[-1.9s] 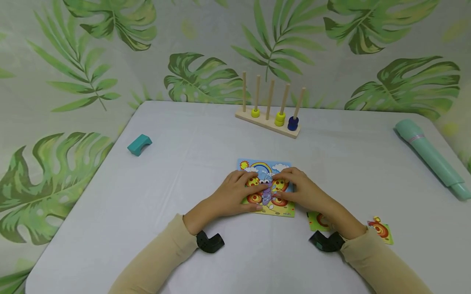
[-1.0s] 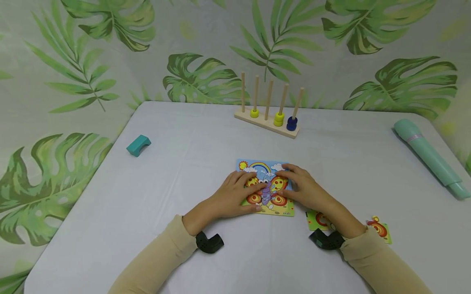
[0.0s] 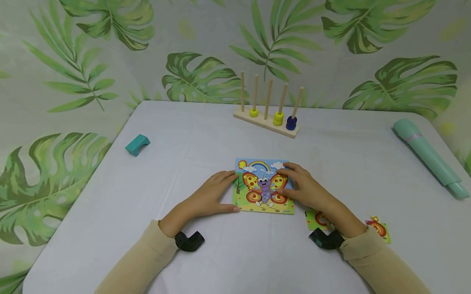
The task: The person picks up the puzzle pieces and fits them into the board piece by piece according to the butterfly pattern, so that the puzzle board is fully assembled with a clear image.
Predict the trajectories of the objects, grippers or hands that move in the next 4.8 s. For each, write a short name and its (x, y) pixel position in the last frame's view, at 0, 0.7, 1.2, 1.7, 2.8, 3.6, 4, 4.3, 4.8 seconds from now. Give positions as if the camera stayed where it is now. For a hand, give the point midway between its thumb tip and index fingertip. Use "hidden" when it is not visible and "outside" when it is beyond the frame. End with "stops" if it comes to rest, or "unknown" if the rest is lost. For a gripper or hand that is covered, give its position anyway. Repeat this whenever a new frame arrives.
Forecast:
green puzzle piece with wing and grass: (316, 220) (316, 220) (316, 220) (318, 219) (253, 196) (247, 196) stops
right hand: (279, 180) (313, 197) (312, 213) (313, 218) (255, 194) (246, 194) (249, 193) (249, 193) (259, 190)

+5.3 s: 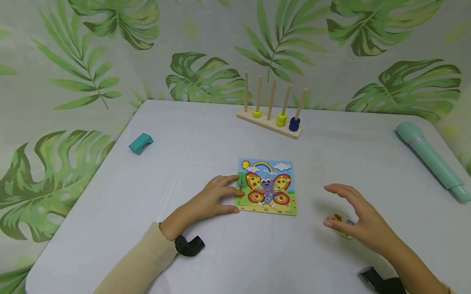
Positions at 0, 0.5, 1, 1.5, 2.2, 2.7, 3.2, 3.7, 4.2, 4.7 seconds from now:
puzzle piece with purple butterfly body: (341, 225) (341, 225) (344, 225) (330, 215) (274, 202) (268, 199) stops
right hand: (324, 204) (339, 220) (338, 224) (325, 214) (271, 200) (262, 198) (263, 199) (272, 197) (272, 196) (329, 193)

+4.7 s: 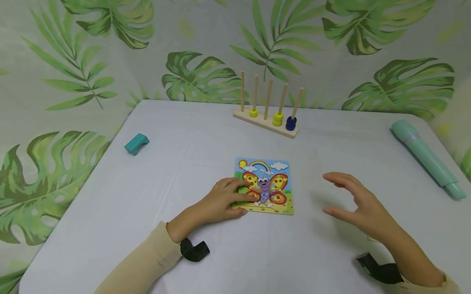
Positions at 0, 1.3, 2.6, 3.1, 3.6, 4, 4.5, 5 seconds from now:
corner puzzle piece with red-orange wing: hidden (376, 233) (290, 200) (279, 200) (280, 200) (279, 198) (283, 201) (283, 201)
right hand: (325, 192) (374, 231) (291, 200) (278, 200) (279, 199) (281, 196) (282, 193) (288, 192)

